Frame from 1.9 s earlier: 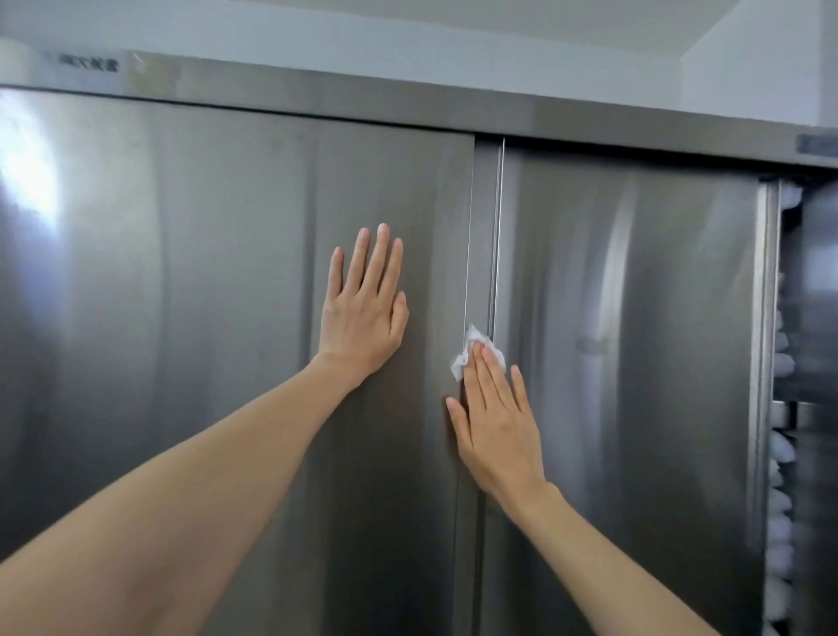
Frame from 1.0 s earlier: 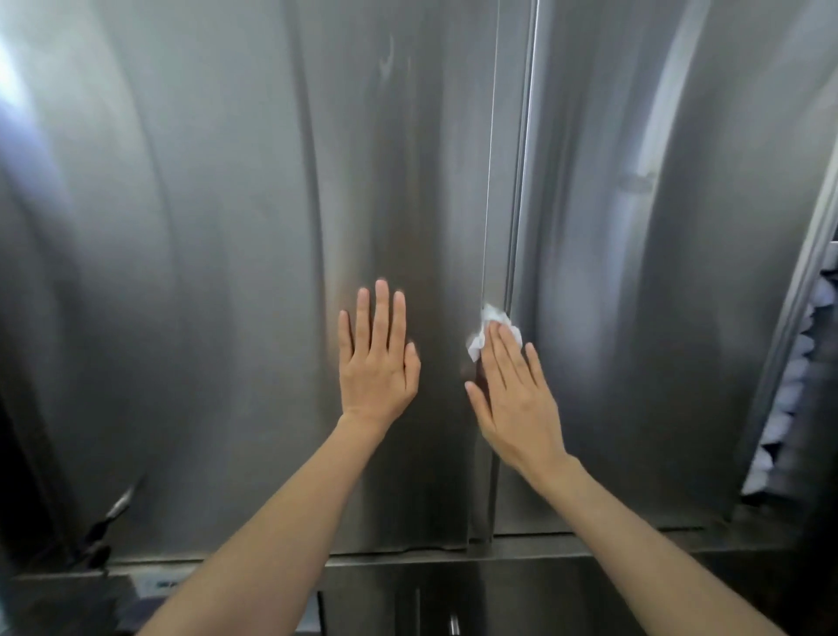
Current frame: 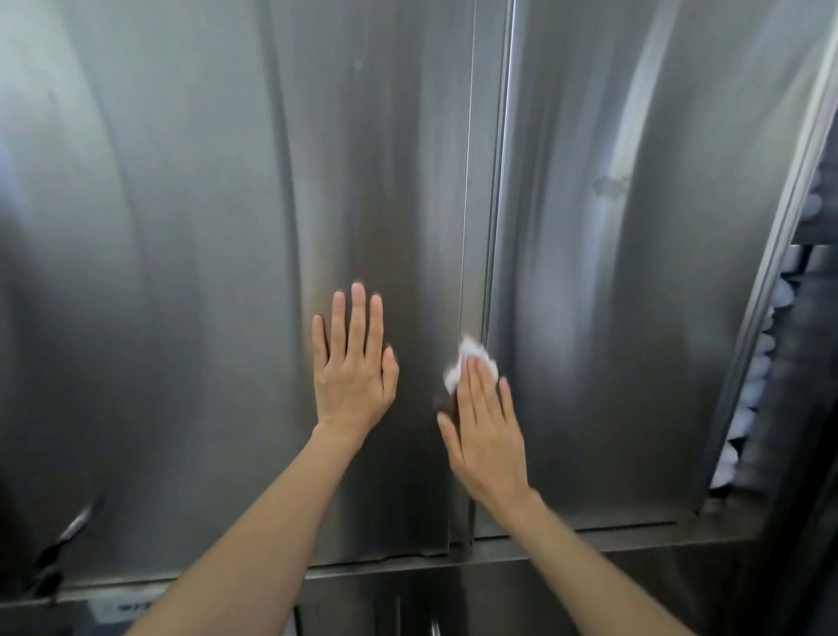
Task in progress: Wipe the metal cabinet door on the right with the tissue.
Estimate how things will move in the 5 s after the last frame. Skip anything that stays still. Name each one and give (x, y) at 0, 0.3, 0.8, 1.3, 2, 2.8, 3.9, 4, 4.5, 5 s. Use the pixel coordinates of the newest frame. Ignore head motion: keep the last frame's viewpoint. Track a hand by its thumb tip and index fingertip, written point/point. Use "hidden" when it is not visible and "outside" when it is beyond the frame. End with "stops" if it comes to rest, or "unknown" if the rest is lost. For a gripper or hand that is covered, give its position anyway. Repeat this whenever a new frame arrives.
white tissue: (470, 362) (479, 208) (476, 249) (469, 393) (463, 474) (467, 390) (470, 364) (467, 409) stops
left hand: (383, 344)/(367, 294) (381, 343)/(366, 294) (381, 344)/(366, 294) (383, 354)/(372, 305) (388, 465)/(383, 425) stops
right hand: (444, 407)/(466, 362) (456, 254)/(484, 209) (454, 292)/(479, 248) (446, 439)/(466, 394) (440, 516)/(461, 472) (443, 428)/(469, 388) (448, 400)/(473, 359) (443, 450)/(468, 408) (447, 440)/(468, 399) (455, 438)/(467, 403)

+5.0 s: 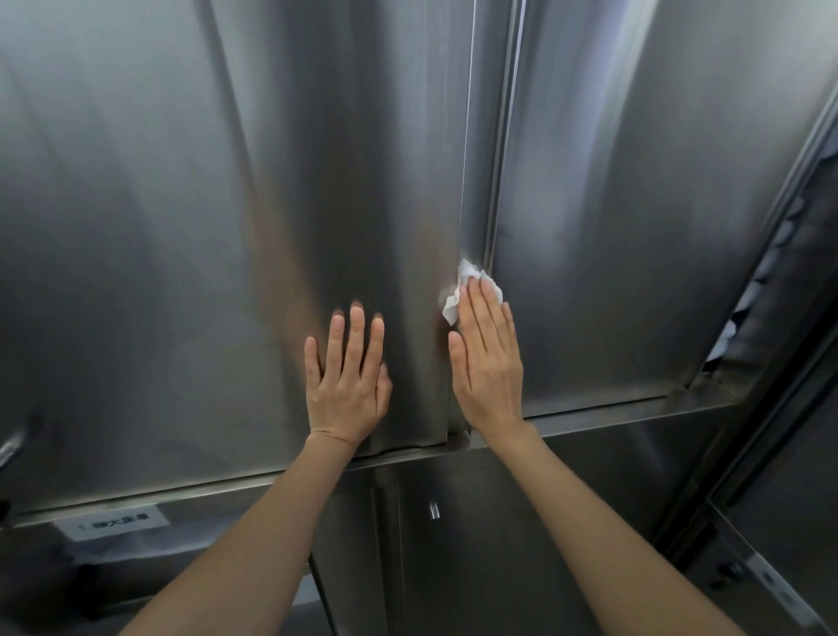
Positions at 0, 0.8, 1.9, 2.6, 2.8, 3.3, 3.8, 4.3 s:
white tissue: (471, 288) (463, 341) (671, 259) outside outside outside outside outside
left hand: (381, 360)/(372, 315) (380, 361)/(372, 315) (527, 255)/(527, 196) outside outside outside outside outside
right hand: (458, 323)/(470, 283) (471, 350)/(470, 320) (669, 267)/(704, 224) outside outside outside outside outside

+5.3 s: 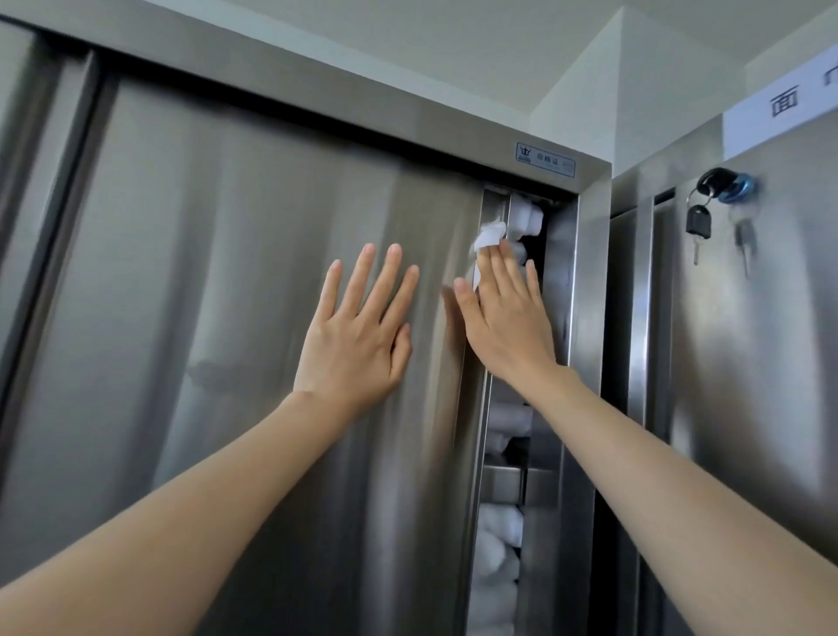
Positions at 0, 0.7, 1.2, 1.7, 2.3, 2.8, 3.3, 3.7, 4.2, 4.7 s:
white tissue: (488, 241) (488, 251) (482, 309) (477, 344) (466, 431) (465, 437) (457, 497) (454, 513) (442, 631) outside
left hand: (401, 320)/(403, 264) (396, 320)/(404, 264) (398, 323)/(403, 265) (396, 323)/(401, 267) (343, 535)/(366, 465) (342, 565)/(354, 495) (345, 565)/(355, 494) (338, 562)/(353, 494) (341, 581)/(356, 508) outside
right hand: (460, 279)/(489, 242) (454, 288)/(489, 255) (448, 358)/(480, 313) (437, 394)/(475, 349) (431, 492)/(465, 437) (427, 496)/(469, 439) (419, 566)/(461, 504) (420, 586)/(458, 519) outside/(440, 635) outside

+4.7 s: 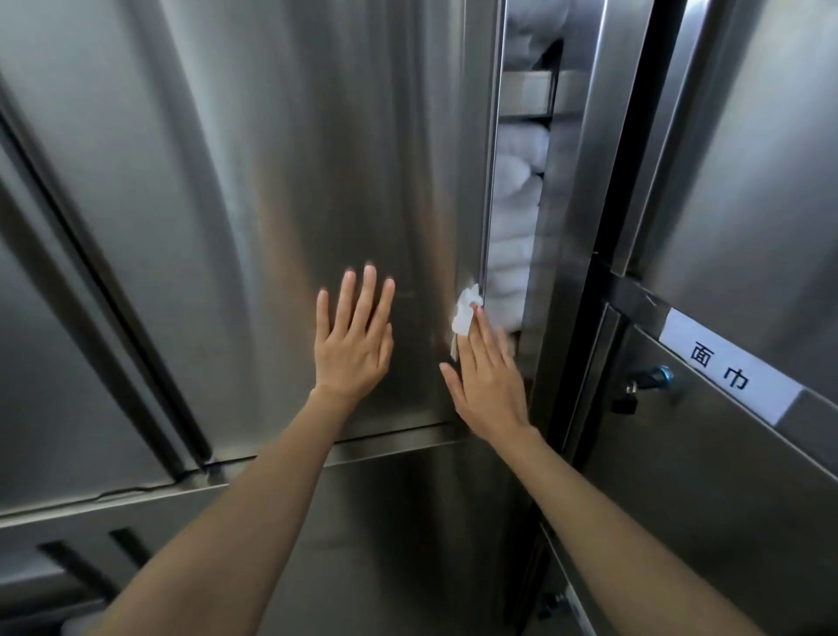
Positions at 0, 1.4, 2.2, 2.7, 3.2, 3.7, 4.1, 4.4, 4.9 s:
white tissue: (466, 312) (464, 337) (465, 304) (469, 259) (466, 260) (464, 297) (464, 314) (474, 337) (688, 19)
left hand: (384, 318)/(383, 272) (385, 319)/(381, 275) (387, 320)/(384, 275) (387, 322)/(384, 276) (387, 322)/(383, 277) (385, 319)/(383, 275) (388, 321)/(384, 273) (384, 327)/(384, 275) (468, 139)/(465, 54)
right hand: (442, 357)/(465, 317) (437, 382)/(463, 340) (437, 348)/(468, 299) (473, 268)/(481, 250) (467, 295)/(467, 256) (472, 306)/(466, 290) (464, 326)/(461, 312) (468, 355)/(472, 336) (655, 63)/outside

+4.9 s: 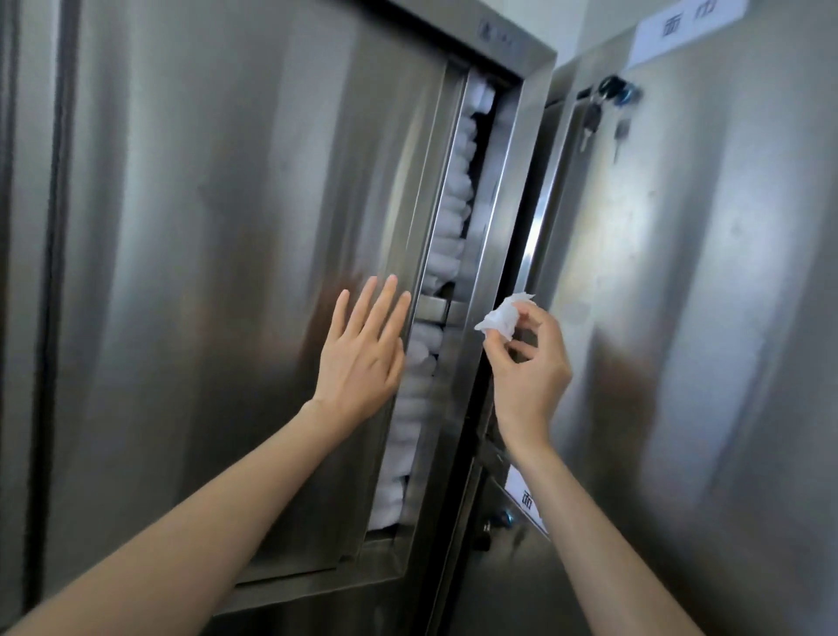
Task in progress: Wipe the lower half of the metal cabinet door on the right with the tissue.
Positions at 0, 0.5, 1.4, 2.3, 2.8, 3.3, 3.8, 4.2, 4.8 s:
white tissue: (504, 317) (607, 195) (558, 144) (565, 124) (568, 112) (550, 176) (564, 120) (536, 253) (532, 275)
left hand: (395, 339)/(399, 293) (467, 213)/(477, 175) (494, 234)/(489, 190) (498, 238)/(491, 191) (498, 239)/(493, 192) (494, 235)/(486, 189) stops
right hand: (492, 331)/(511, 309) (592, 213)/(607, 180) (571, 191)/(555, 157) (537, 159)/(588, 117) (546, 144)/(589, 96) (531, 197)/(576, 161) (540, 153)/(588, 106) (520, 282)/(551, 245) (521, 308)/(547, 269)

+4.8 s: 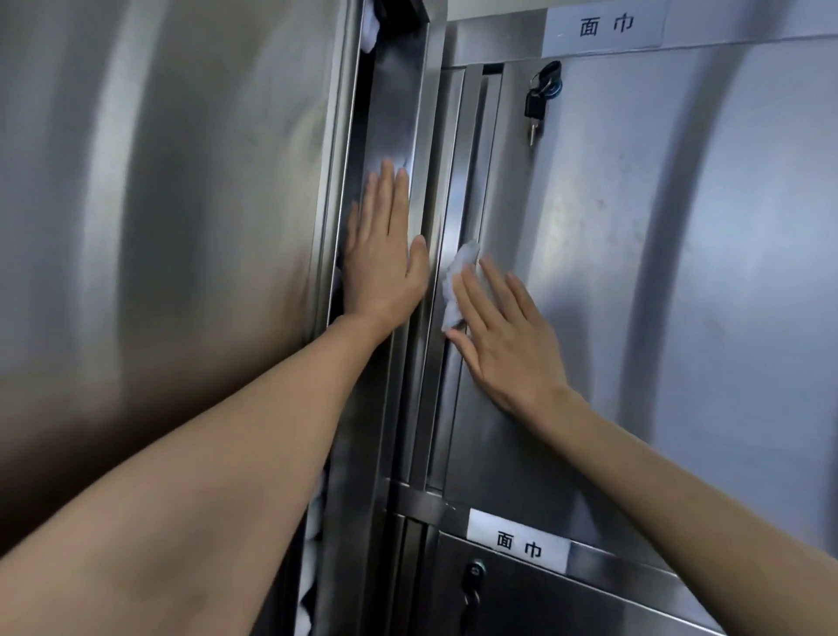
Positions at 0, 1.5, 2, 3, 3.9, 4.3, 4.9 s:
white tissue: (457, 282) (434, 363) (434, 366) (572, 474) outside (422, 606) (413, 568)
left hand: (413, 234)/(394, 170) (412, 234)/(395, 167) (414, 236)/(395, 170) (558, 522)/(543, 453) outside (426, 620)/(414, 585) (437, 623)/(427, 572)
right hand: (454, 324)/(469, 273) (449, 353)/(453, 334) (443, 363)/(452, 348) (565, 476)/(566, 458) outside outside/(515, 588) (524, 631)/(522, 584)

